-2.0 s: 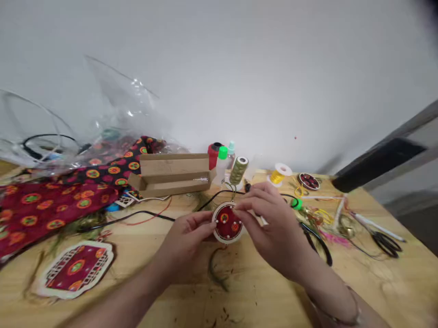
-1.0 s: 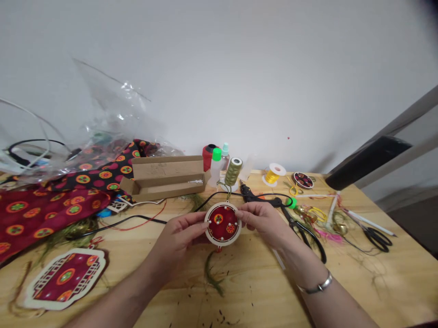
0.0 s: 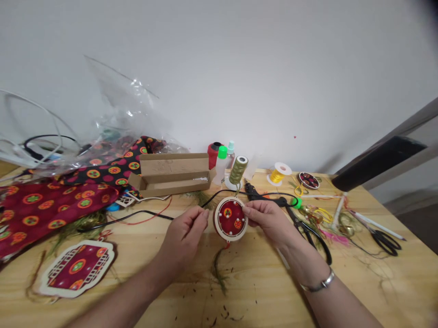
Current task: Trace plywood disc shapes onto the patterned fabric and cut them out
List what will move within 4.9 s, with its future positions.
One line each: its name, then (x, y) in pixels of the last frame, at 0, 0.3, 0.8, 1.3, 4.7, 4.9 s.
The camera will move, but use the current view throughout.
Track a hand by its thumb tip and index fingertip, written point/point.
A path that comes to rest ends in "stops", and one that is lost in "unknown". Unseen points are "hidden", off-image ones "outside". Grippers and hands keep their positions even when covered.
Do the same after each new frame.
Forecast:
round red fabric and wood ornament with tassel: (231, 219) (248, 191) (234, 208) (232, 211) hidden (311, 177)
left hand: (210, 213)/(205, 230) (229, 265)/(201, 275) (224, 222)/(229, 218) (230, 230)/(225, 244) (221, 219)/(226, 227) (221, 219)/(226, 227)
right hand: (241, 208)/(242, 217) (262, 190)/(260, 202) (249, 201)/(248, 204) (247, 203)/(244, 206) unknown

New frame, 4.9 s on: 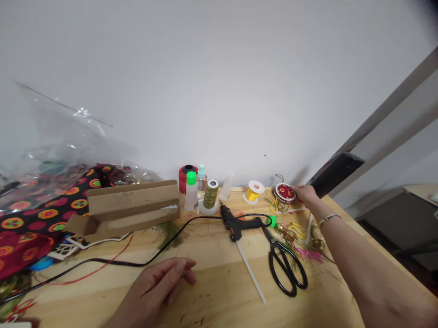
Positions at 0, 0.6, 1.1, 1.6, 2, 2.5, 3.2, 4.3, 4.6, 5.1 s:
long open cardboard box: (130, 210) (130, 210) (130, 210) (130, 210) (130, 210) (141, 208) (116, 198) (87, 196) (86, 197) (114, 205)
stack of plywood discs and shapes: hidden hidden hidden hidden hidden hidden (149, 218) (133, 219) (133, 222) (169, 283)
left hand: (187, 261)/(197, 265) (190, 271)/(196, 286) (159, 308)/(176, 294) outside/(24, 297) (46, 227)/(67, 214) (98, 201)/(104, 186) (60, 207)/(66, 208) (5, 209)/(12, 207) (6, 210)/(13, 210) (49, 213)/(57, 216)
right hand: (290, 182)/(291, 182) outside outside outside outside outside outside (119, 225)/(152, 204) (117, 223)/(143, 208) (164, 295)/(176, 255)

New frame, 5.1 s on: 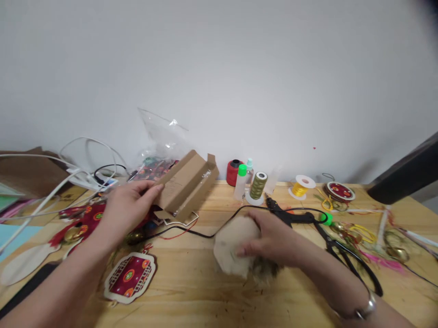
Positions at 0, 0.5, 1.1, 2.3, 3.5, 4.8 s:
long open cardboard box: (188, 187) (202, 190) stops
large scalloped wooden ornament with red fabric: (129, 276) (129, 276) (132, 279) (161, 255) stops
stack of plywood discs and shapes: (238, 247) (240, 302) (250, 292) (246, 290) (259, 288) (264, 285)
left hand: (160, 187)/(160, 191) (177, 183)/(178, 177) (144, 283)/(123, 260) (247, 265)/(249, 246) (248, 265)/(255, 257) (247, 269)/(264, 250)
right hand: (236, 254)/(238, 229) (249, 306)/(238, 266) (255, 273)/(247, 249) (258, 259)/(251, 253) (281, 245)/(271, 233) (265, 253)/(268, 251)

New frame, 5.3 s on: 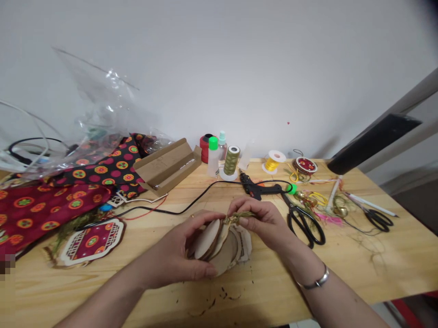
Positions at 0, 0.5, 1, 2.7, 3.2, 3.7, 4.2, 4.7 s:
scalloped plywood pieces: (208, 240) (208, 229) (211, 230) (170, 233) hidden hidden (158, 243) (158, 243)
scalloped plywood piece with green thread: (222, 236) (222, 226) (224, 226) (225, 205) (220, 222) (224, 225) (227, 222) (227, 223)
rectangular plywood tag: hidden hidden hidden (222, 196) (214, 215) (215, 222) (218, 221) (219, 220)
left hand: (215, 272)/(223, 217) (214, 248)/(219, 208) (212, 242)/(221, 208) (184, 218)/(181, 228) (211, 235)/(213, 198) (213, 229)/(211, 205) (221, 234)/(214, 205) (225, 231)/(212, 206)
right hand: (238, 221)/(238, 225) (248, 203)/(259, 224) (231, 226)/(235, 185) (243, 200)/(246, 212) (235, 216)/(238, 227) (237, 212)/(239, 232) (236, 227)/(235, 233) (236, 229)/(236, 234)

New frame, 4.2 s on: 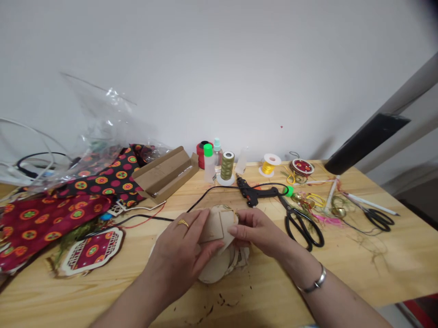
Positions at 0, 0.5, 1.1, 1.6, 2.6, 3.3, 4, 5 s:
scalloped plywood piece with green thread: (222, 227) (222, 227) (216, 226) (220, 214) (216, 216) (217, 224) stops
rectangular plywood tag: (213, 226) (214, 225) (170, 213) (126, 231) (125, 234) stops
left hand: (217, 239)/(210, 211) (221, 235)/(208, 211) (167, 203)/(182, 220) (133, 232)/(132, 224) (203, 214)/(214, 208) (206, 221)/(216, 215) (208, 224)/(218, 213) (211, 226)/(221, 213)
right hand: (230, 231)/(230, 237) (229, 233)/(232, 239) (233, 225)/(234, 231) (234, 216)/(232, 217) (230, 219)/(229, 217) (236, 208)/(233, 203) (235, 211)/(230, 209) (239, 210)/(235, 216)

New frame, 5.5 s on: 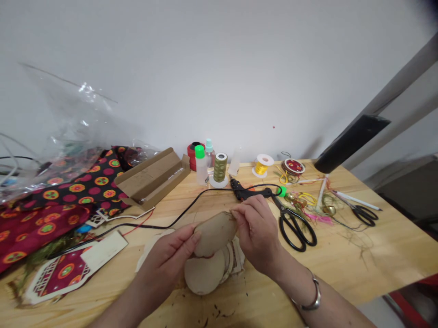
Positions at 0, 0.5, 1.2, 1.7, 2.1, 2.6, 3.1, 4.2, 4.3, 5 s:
scalloped plywood piece with green thread: (215, 233) (209, 230) (210, 232) (211, 227) (211, 228) (206, 228) (209, 231) (220, 226) (222, 225) (217, 221)
left hand: (204, 234)/(217, 226) (200, 227)/(208, 222) (195, 230)/(206, 219) (200, 236)/(209, 219) (200, 237)/(209, 222) (196, 226)/(203, 224) (199, 230)/(206, 224) (192, 241)/(217, 229) (194, 244)/(213, 222) (199, 223)/(200, 226)
right hand: (239, 210)/(230, 218) (261, 186)/(256, 199) (233, 218)/(228, 219) (233, 215)/(231, 220) (233, 218)/(228, 225) (232, 213)/(234, 217) (238, 206)/(238, 213) (233, 211)/(238, 222) (233, 210)/(238, 221) (234, 205)/(237, 218)

